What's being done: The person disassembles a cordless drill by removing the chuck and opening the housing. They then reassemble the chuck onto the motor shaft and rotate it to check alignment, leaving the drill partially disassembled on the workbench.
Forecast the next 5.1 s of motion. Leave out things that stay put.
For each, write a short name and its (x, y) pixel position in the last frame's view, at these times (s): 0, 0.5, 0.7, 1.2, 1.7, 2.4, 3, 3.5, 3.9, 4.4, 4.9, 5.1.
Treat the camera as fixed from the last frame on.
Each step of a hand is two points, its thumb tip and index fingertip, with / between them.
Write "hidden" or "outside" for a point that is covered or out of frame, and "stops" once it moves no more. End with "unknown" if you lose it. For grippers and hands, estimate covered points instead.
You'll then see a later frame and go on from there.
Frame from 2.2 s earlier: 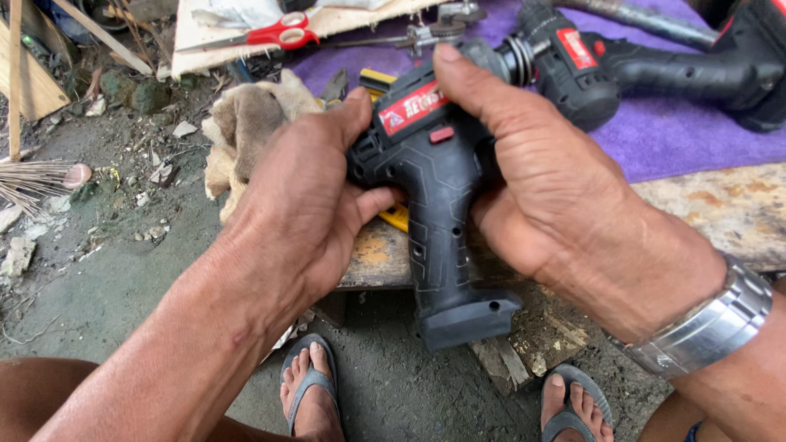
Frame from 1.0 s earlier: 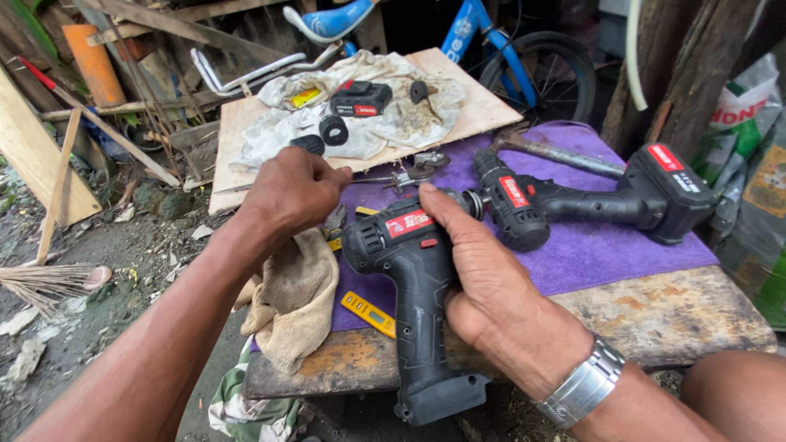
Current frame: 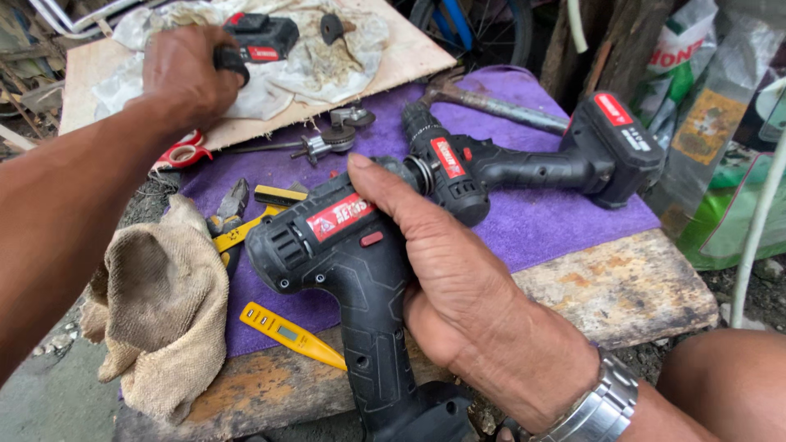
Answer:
black cordless drill without battery: (362, 270) (382, 300) (380, 305) (396, 305) (397, 302) (394, 306) (393, 313) (390, 315) (392, 317) (404, 326) (403, 329) (403, 338)
black numbered chuck collar ring: (230, 63) hidden (243, 236) (292, 221) (305, 264) (336, 255) (326, 269) (340, 267) (331, 292) (371, 261) (383, 242) (384, 248)
left hand: (239, 76)/(237, 51) (285, 129)/(277, 92) (320, 161)/(301, 94) (345, 200)/(345, 103) (329, 174)/(340, 125) (334, 162)/(362, 130) (325, 139)/(364, 157) (334, 158)/(372, 154) (331, 153)/(355, 172) (373, 170)/(394, 175) (381, 156)/(407, 164) (382, 156)/(397, 162)
right hand: (368, 166)/(351, 182) (372, 205)/(363, 213) (363, 210)/(351, 220) (378, 220)/(374, 232) (381, 219)/(377, 230) (371, 227)/(366, 242) (363, 237)/(375, 235) (357, 241)/(373, 230) (368, 240)/(371, 244) (385, 245)/(374, 255) (375, 257)/(381, 264) (357, 265)/(365, 273)

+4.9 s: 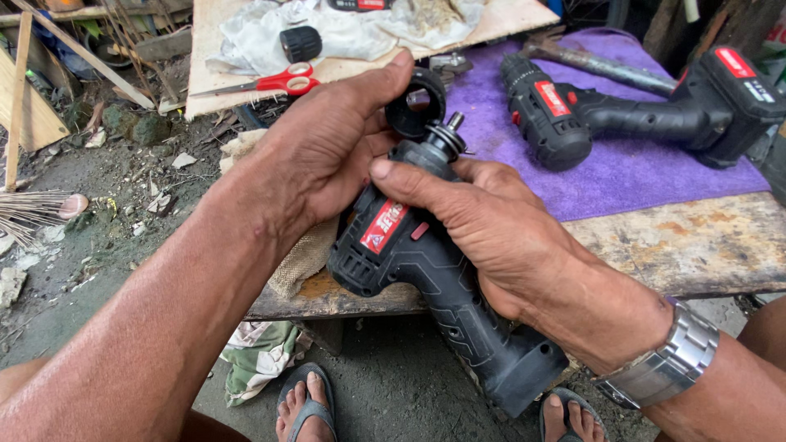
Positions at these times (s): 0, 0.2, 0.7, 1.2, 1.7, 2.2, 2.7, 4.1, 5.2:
black cordless drill without battery: (424, 255) (424, 263) (425, 269) (428, 268) (427, 264) (428, 271) (429, 267) (429, 269) (438, 256)
black numbered chuck collar ring: (415, 103) (416, 106) (440, 128) (430, 144) (435, 141) (430, 148) (433, 143) (428, 116) (349, 153)
left hand: (402, 56)/(430, 73) (402, 59)/(419, 72) (418, 110)/(458, 94) (408, 141)/(449, 67) (425, 112)/(448, 114) (420, 126)/(434, 129) (420, 119)/(439, 117) (405, 88)/(448, 97) (405, 136)/(412, 145)
right hand: (395, 171)/(399, 190) (375, 179)/(381, 199) (370, 195)/(381, 200) (368, 203)/(386, 181) (369, 200)/(372, 189) (366, 202)/(375, 191) (379, 201)/(377, 184) (373, 205)/(389, 189) (396, 191)/(430, 175)

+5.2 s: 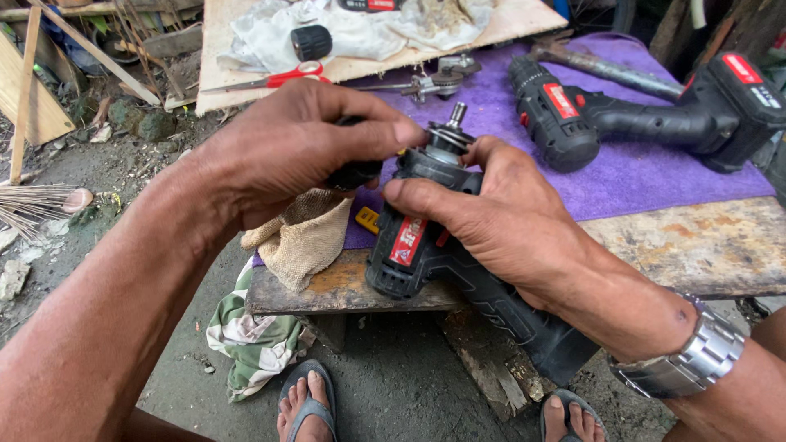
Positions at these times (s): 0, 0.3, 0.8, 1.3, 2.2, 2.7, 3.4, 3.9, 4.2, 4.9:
black cordless drill without battery: (442, 258) (445, 255) (444, 261) (449, 248) (449, 257) (447, 263) (479, 207) (464, 202) (440, 201) (431, 200)
black numbered chuck collar ring: (354, 153) (361, 135) (369, 146) (345, 123) (354, 91) (390, 91) hidden hidden hidden hidden
left hand: (410, 137)/(417, 145) (426, 176)/(420, 147) (426, 179)/(422, 157) (298, 44)/(343, 92) (307, 56)/(385, 89) (347, 32)/(408, 81) (422, 144)/(404, 137) (387, 110)/(386, 105) (483, 209)/(426, 117) (441, 217)/(386, 200)
right hand: (401, 192)/(433, 176) (401, 192)/(441, 166) (401, 196)/(441, 168) (412, 170)/(427, 168) (401, 169)/(413, 169) (395, 183)/(396, 166) (482, 108)/(484, 128) (521, 97)/(483, 127) (501, 106)/(465, 126) (490, 109)/(456, 120)

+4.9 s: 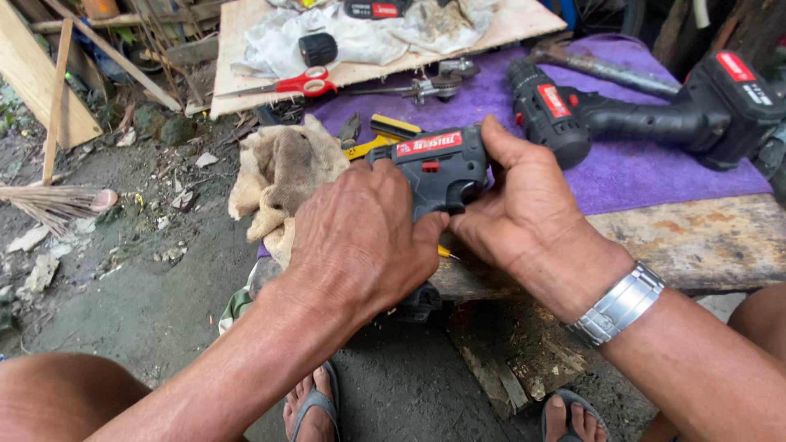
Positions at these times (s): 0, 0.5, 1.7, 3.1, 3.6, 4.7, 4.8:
black cordless drill without battery: (430, 199) (432, 194) (430, 215) (428, 211) (428, 215) (427, 227) (427, 225)
black drill housing half with red label: (424, 172) (420, 170) (408, 131) (318, 125) (290, 108) (319, 161) (313, 160)
left hand: (439, 215)/(387, 199) (441, 207)/(380, 216) (429, 166)/(383, 210) (341, 78)/(350, 119) (298, 46)/(333, 129) (361, 95)/(358, 147) (354, 89)/(350, 140)
right hand: (487, 110)/(455, 121) (493, 115)/(463, 124) (490, 122)/(465, 134) (466, 139)/(463, 145) (460, 144)/(464, 148) (475, 155)/(476, 157) (473, 158)/(482, 162)

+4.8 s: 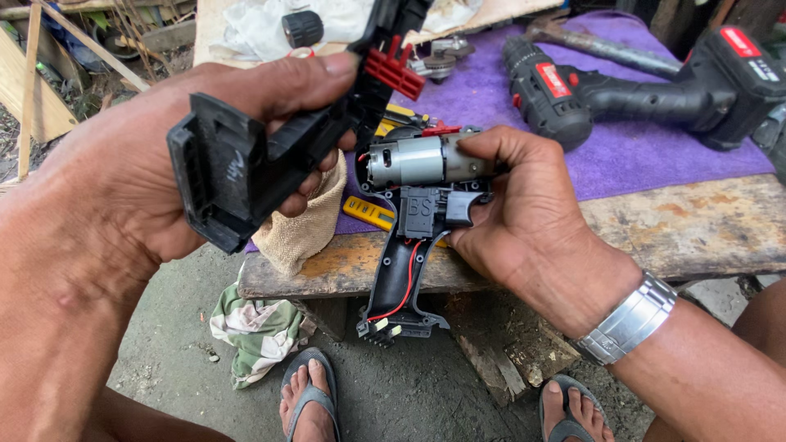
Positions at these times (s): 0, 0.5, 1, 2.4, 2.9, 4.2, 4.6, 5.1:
black cordless drill without battery: (419, 211) (420, 216) (421, 218) (433, 221) (445, 230) (446, 253) (450, 264) (456, 268)
black numbered chuck collar ring: hidden (404, 138) (404, 138) (404, 138) (404, 138) (423, 100) (429, 81) (420, 90)
black drill housing half with red label: hidden (295, 90) (338, 58) (357, 56) stops
left hand: (335, 63)/(334, 120) (326, 31)/(335, 72) (320, 19)/(352, 47) (337, 46)/(330, 81) (387, 133)/(383, 137) (415, 69)/(425, 102) (403, 47)/(434, 78) (404, 76)/(426, 97)
right hand: (465, 140)/(475, 144) (457, 142)/(459, 146) (453, 146)/(460, 148) (463, 148)/(460, 159) (465, 153)/(464, 160) (450, 163)/(430, 183) (443, 171)/(411, 191) (436, 175)/(401, 199)

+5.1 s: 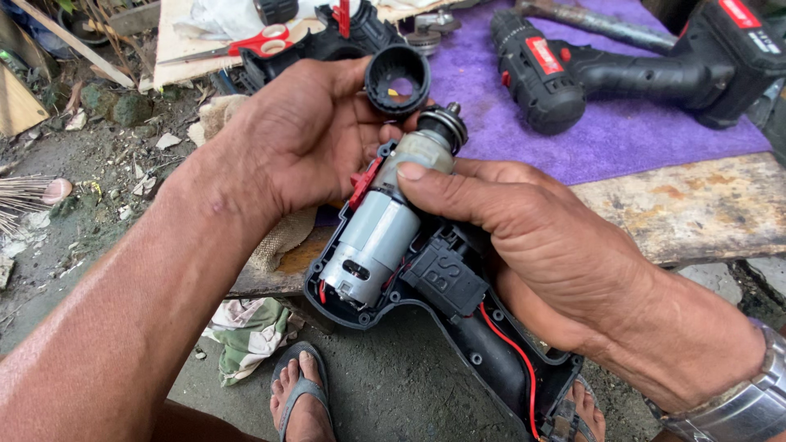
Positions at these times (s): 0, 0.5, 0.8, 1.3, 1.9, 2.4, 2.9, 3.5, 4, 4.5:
black cordless drill without battery: (442, 276) (443, 281) (447, 283) (453, 275) (449, 288) (453, 289) (459, 282) (457, 285) (461, 279) (462, 274)
black numbered chuck collar ring: (398, 80) (420, 97) (422, 103) (425, 115) (427, 120) (425, 122) (429, 125) (427, 131) (431, 124) (427, 121)
left hand: (382, 63)/(407, 86) (407, 64)/(431, 95) (411, 74)/(431, 102) (415, 85)/(432, 117) (409, 87)/(421, 110) (409, 88)/(424, 115) (409, 94)/(425, 118) (402, 104)/(425, 125) (412, 90)/(429, 126) (419, 89)/(431, 122)
right hand: (416, 176)/(381, 201) (407, 179)/(376, 209) (407, 178)/(380, 215) (415, 175)/(393, 200) (402, 196)/(367, 227) (402, 200)/(365, 222) (408, 194)/(373, 219) (408, 199)/(377, 227) (414, 193)/(382, 216) (416, 186)/(388, 212)

